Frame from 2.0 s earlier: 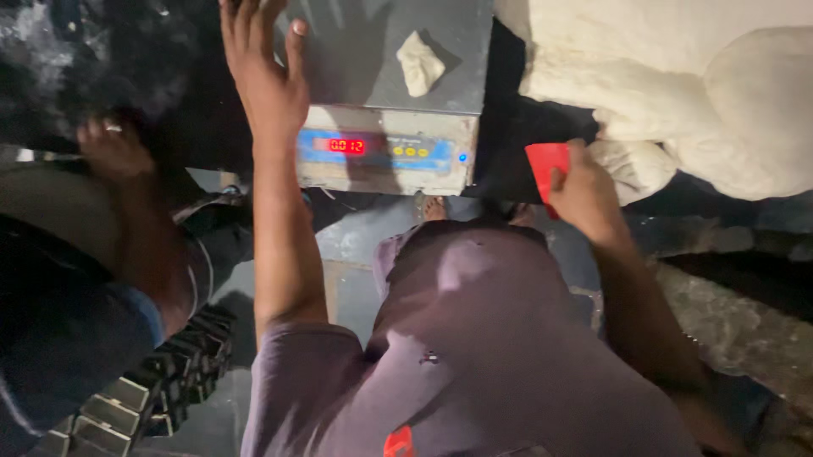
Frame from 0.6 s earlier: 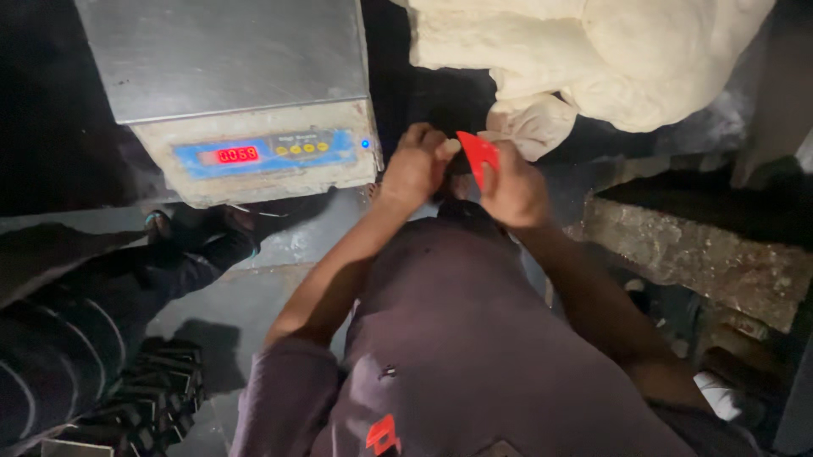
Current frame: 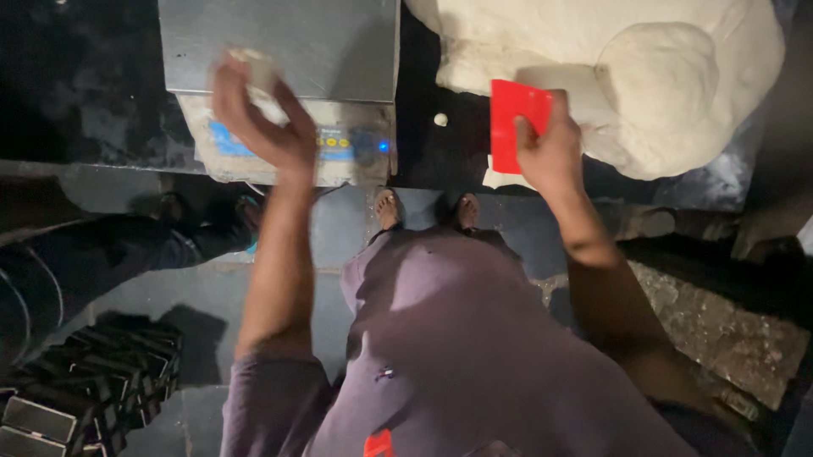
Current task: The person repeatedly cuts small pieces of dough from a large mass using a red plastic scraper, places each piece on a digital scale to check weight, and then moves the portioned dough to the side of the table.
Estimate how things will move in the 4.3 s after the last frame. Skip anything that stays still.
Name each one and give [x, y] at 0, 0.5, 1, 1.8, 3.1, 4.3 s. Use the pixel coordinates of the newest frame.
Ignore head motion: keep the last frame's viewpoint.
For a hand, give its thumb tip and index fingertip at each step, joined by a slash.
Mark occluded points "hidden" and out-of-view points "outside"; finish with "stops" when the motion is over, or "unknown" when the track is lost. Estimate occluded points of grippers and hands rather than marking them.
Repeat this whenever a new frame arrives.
red plastic scraper: [517, 123] [528, 143] [521, 159] [538, 163] [483, 138] [502, 152]
small dough portion: [254, 71] [235, 40] [235, 40] [29, 52] hidden hidden
wedge-shaped dough portion: hidden hidden hidden hidden [370, 102] [288, 42]
left hand: [274, 78]/[236, 63] [222, 44]/[192, 16] [145, 40]/[134, 24] [61, 114]/[39, 95] [331, 144]/[333, 88] [425, 131]/[424, 97]
right hand: [521, 120]/[543, 95] [529, 138]/[550, 119] [521, 152]/[540, 138] [540, 161]/[559, 144] [487, 136]/[501, 113] [501, 147]/[512, 122]

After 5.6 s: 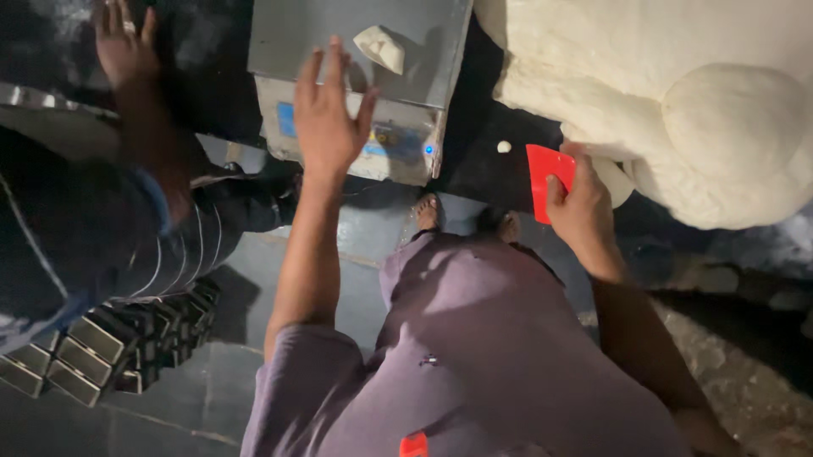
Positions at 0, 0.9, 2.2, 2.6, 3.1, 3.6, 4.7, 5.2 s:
red plastic scraper: [550, 180] [538, 180] [611, 218] [606, 220] [579, 202] [559, 185] [521, 166] [624, 211]
small dough portion: hidden hidden hidden hidden [543, 216] [529, 208] [507, 197] [380, 53]
left hand: [370, 85]/[332, 38] [511, 158]/[511, 131] [398, 169]/[401, 165] [551, 218]/[549, 200] [535, 230]/[537, 207] [515, 223]/[514, 199] [504, 204]/[498, 187] [392, 70]/[367, 37]
right hand: [553, 175]/[568, 144] [539, 178]/[556, 159] [619, 223]/[632, 213] [614, 226]/[625, 216] [597, 220]/[598, 215] [573, 192]/[574, 175] [528, 183]/[535, 172] [627, 201]/[648, 189]

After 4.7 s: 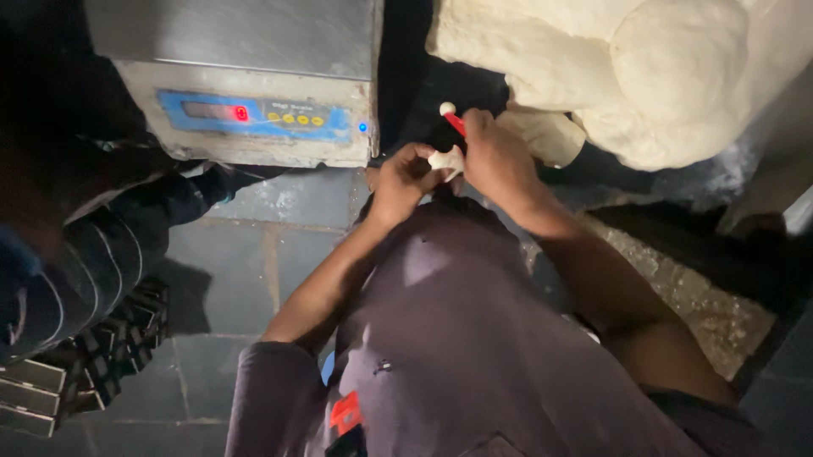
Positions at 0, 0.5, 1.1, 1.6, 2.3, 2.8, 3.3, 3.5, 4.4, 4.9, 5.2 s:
red plastic scraper: [456, 124] [563, 164] [554, 160] [504, 164] [519, 161] [523, 155] [527, 154] [534, 165] [598, 184] [583, 193] [592, 189]
small dough portion: [446, 161] [255, 13] [255, 13] [255, 13] [255, 13] [255, 13] hidden hidden hidden hidden hidden
triangular dough scrap: hidden [490, 149] [487, 154] [463, 152] [398, 113] stops
thick dough chunk: [546, 136] [546, 136] [546, 136] [546, 136] [546, 136] [546, 136] [546, 136] [546, 136] [546, 136] [545, 150] [544, 155]
left hand: [443, 170]/[435, 151] [277, 33]/outside [480, 158]/[476, 147] [467, 172]/[452, 147] [311, 50]/[305, 5] [246, 41]/outside [389, 37]/outside [284, 83]/[272, 11] [444, 139]/[425, 92] [505, 166]/[488, 157] [491, 171]/[474, 143]
right hand: [465, 143]/[472, 130] [566, 153]/[586, 138] [554, 152]/[571, 137] [508, 159]/[522, 135] [516, 154]/[532, 133] [518, 149]/[538, 133] [528, 153]/[547, 130] [534, 160]/[550, 141] [603, 187]/[621, 176] [588, 191]/[607, 180] [595, 185]/[615, 166]

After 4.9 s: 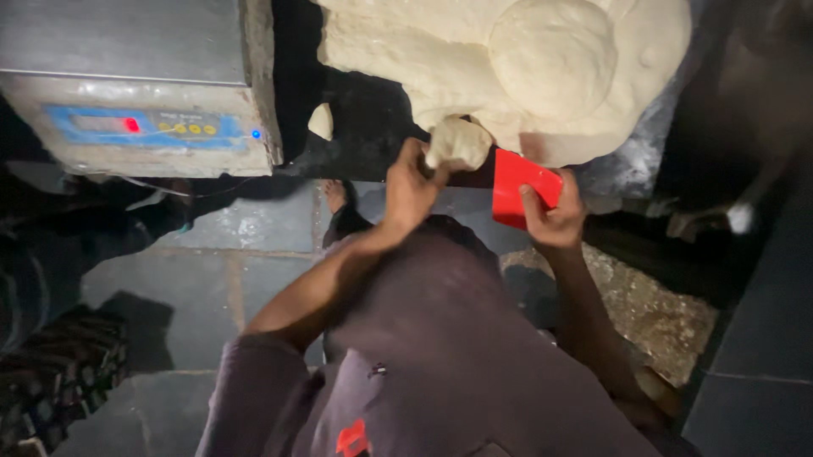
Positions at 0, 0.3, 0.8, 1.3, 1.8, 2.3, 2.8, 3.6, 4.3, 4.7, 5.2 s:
red plastic scraper: [523, 189] [530, 184] [424, 156] [430, 140] [431, 142] [420, 143] [413, 148] [378, 120] [486, 129] [495, 146] [503, 137]
rounded dough portion: hidden hidden [405, 162] [377, 142] [187, 14] [187, 14] [236, 58] [186, 35] [130, 10] stops
thick dough chunk: [457, 143] [462, 146] [435, 144] stops
left hand: [448, 169]/[432, 161] [436, 174]/[417, 148] [407, 162]/[402, 151] [366, 151]/[364, 127] [82, 12]/outside [121, 14]/outside [253, 90]/[223, 54] [384, 167]/[382, 143] [149, 43]/[112, 20] [421, 148]/[431, 133] [373, 120]/[366, 93]
right hand: [527, 186]/[544, 174] [532, 180]/[548, 161] [435, 173]/[438, 153] [435, 130]/[440, 97] [434, 142]/[445, 105] [424, 153]/[433, 138] [418, 153]/[429, 124] [391, 146]/[393, 127] [490, 120]/[508, 103] [499, 137]/[521, 116] [506, 129]/[524, 122]

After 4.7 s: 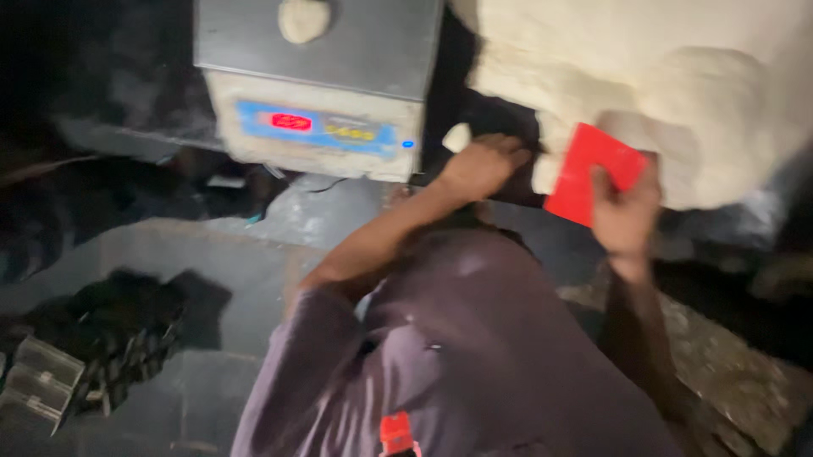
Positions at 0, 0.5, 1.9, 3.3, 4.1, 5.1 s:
red plastic scraper: [593, 175] [600, 168] [573, 167] [590, 187] [521, 176] [555, 177]
triangular dough scrap: [456, 137] hidden [453, 114] hidden hidden hidden
left hand: [509, 168]/[521, 155] [477, 135]/[477, 110] [453, 135]/[452, 109] [524, 186]/[522, 164] [510, 193]/[500, 178] [288, 37]/[254, 15]
right hand: [599, 167]/[626, 150] [606, 160]/[626, 156] [574, 157]/[593, 146] [593, 184]/[612, 182] [528, 193]/[534, 182] [555, 175]/[567, 152]

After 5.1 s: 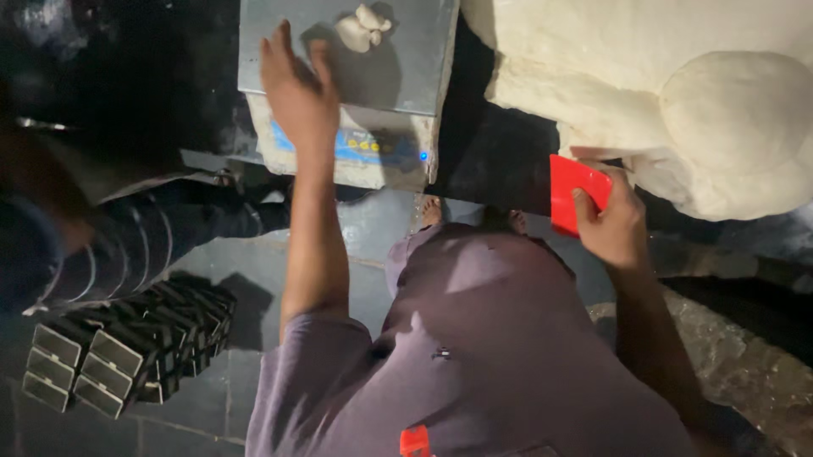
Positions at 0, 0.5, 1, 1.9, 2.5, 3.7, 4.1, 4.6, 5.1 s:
red plastic scraper: [577, 193] [576, 207] [669, 203] [658, 231] [637, 216] [591, 176] [513, 170] [574, 161] [576, 197]
thick dough chunk: [570, 184] [570, 184] [570, 184] [578, 216] [502, 172] [544, 193] [526, 181] stops
small dough portion: hidden hidden hidden hidden hidden hidden [501, 171] [349, 44] [313, 34]
left hand: [323, 56]/[293, 35] [470, 41]/[465, 3] [240, 79]/[227, 71] [573, 234]/[560, 209] [492, 185]/[485, 150] [509, 206]/[519, 175] [500, 202]/[511, 181] [369, 71]/[334, 29] [479, 162]/[478, 147]
right hand: [577, 191]/[590, 169] [581, 201]/[599, 180] [673, 200]/[697, 193] [662, 227]/[683, 218] [646, 213]/[665, 206] [597, 170]/[618, 156] [518, 181]/[528, 171] [573, 151]/[594, 135] [579, 187]/[599, 180]

